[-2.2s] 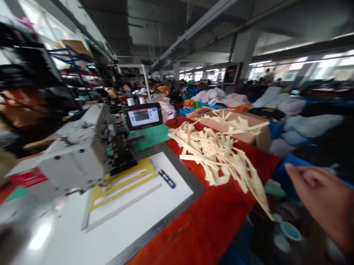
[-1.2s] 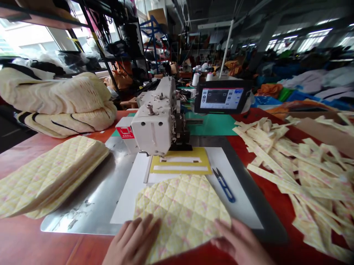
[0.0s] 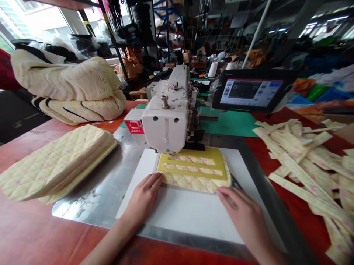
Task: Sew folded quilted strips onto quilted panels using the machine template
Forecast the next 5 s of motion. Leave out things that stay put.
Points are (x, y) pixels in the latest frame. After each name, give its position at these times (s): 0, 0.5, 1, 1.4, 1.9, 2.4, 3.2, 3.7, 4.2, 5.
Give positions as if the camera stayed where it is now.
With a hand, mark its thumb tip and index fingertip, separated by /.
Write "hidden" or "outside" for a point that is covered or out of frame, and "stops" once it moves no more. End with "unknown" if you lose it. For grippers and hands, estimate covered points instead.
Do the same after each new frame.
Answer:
left hand: (158, 183)/(165, 177) (161, 187)/(166, 177) (162, 187)/(167, 179) (160, 188)/(164, 181) (160, 187)/(162, 184) (160, 187)/(162, 184) (159, 161)/(162, 157) (151, 195)/(155, 183) unknown
right hand: (220, 192)/(217, 192) (218, 188)/(214, 186) (218, 187)/(214, 185) (218, 195)/(212, 186) (217, 198)/(210, 186) (219, 196)/(213, 188) (218, 196)/(212, 187) (234, 194)/(226, 188) (331, 155)/(323, 154) (184, 193)/(184, 190)

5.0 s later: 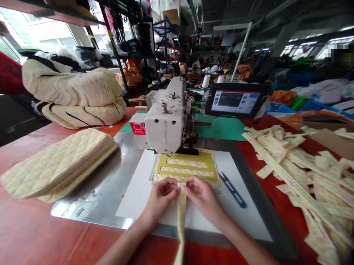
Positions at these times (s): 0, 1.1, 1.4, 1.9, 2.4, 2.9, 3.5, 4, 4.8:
yellow fabric strip: (181, 219) (185, 222) (188, 223) (194, 161) (186, 159) (192, 162) (195, 163) (192, 160) (196, 164)
left hand: (182, 188)/(179, 187) (180, 188)/(177, 189) (180, 188)/(175, 189) (164, 185)/(169, 185) (161, 172)/(165, 168) (165, 170)/(171, 162) (167, 170)/(171, 165) (164, 167)/(167, 165) (167, 173)/(170, 171)
right hand: (180, 188)/(181, 187) (182, 186)/(182, 189) (183, 187)/(181, 187) (176, 166)/(176, 172) (174, 165)/(168, 166) (176, 168)/(166, 162) (181, 168)/(171, 163) (181, 166)/(171, 159) (197, 167)/(186, 163)

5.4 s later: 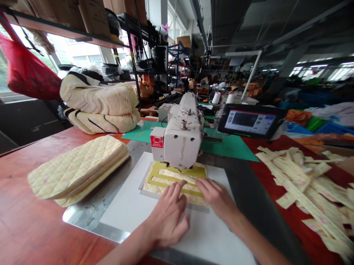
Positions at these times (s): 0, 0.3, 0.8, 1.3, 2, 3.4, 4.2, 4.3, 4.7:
yellow fabric strip: (181, 177) (167, 175) (165, 173) (166, 171) (167, 174) (169, 174) (167, 168) stops
left hand: (189, 215)/(187, 210) (184, 192)/(184, 182) (172, 179)/(171, 179) (172, 182)/(170, 183) (170, 181)/(168, 182) (179, 185)/(178, 186) (180, 181)/(181, 180) stops
right hand: (205, 188)/(195, 184) (182, 184)/(181, 184) (174, 180)/(174, 180) (225, 204)/(219, 203) (170, 181)/(171, 180) (181, 181)/(179, 183) (195, 173)/(194, 176) stops

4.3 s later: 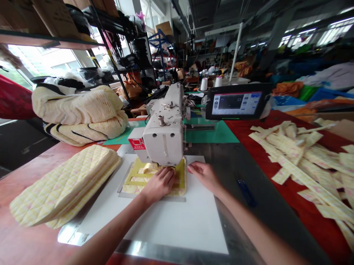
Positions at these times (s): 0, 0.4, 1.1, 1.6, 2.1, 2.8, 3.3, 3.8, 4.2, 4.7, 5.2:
left hand: (174, 178)/(176, 177) (174, 177)/(175, 176) (170, 175)/(178, 174) (165, 177)/(176, 175) (163, 178)/(175, 174) (168, 177)/(174, 175) (164, 174)/(168, 172) (166, 179)/(172, 178) (166, 187)/(171, 182) (153, 229)/(160, 224) (170, 217)/(175, 211)
right hand: (187, 167)/(187, 170) (187, 168)/(187, 171) (184, 172)/(182, 174) (181, 179)/(173, 177) (181, 177)/(174, 178) (188, 176)/(178, 175) (182, 175)/(175, 178) (187, 180)/(179, 183) (195, 184)/(189, 184) (235, 185)/(245, 196) (210, 174)/(209, 170)

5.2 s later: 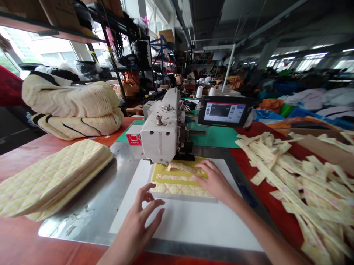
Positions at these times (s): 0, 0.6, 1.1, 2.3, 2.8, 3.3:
left hand: (160, 209)/(165, 204) (155, 209)/(159, 210) (178, 218)/(175, 200) unknown
right hand: (198, 172)/(198, 169) (221, 185)/(220, 186) unknown

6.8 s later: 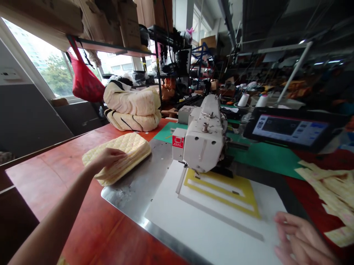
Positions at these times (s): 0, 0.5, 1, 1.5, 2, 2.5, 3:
blue thread snips: (318, 255) (318, 255) (318, 255) (318, 255) (311, 248) (304, 240) (318, 257)
yellow quilted panel: hidden hidden (220, 214) (219, 193) (217, 194) stops

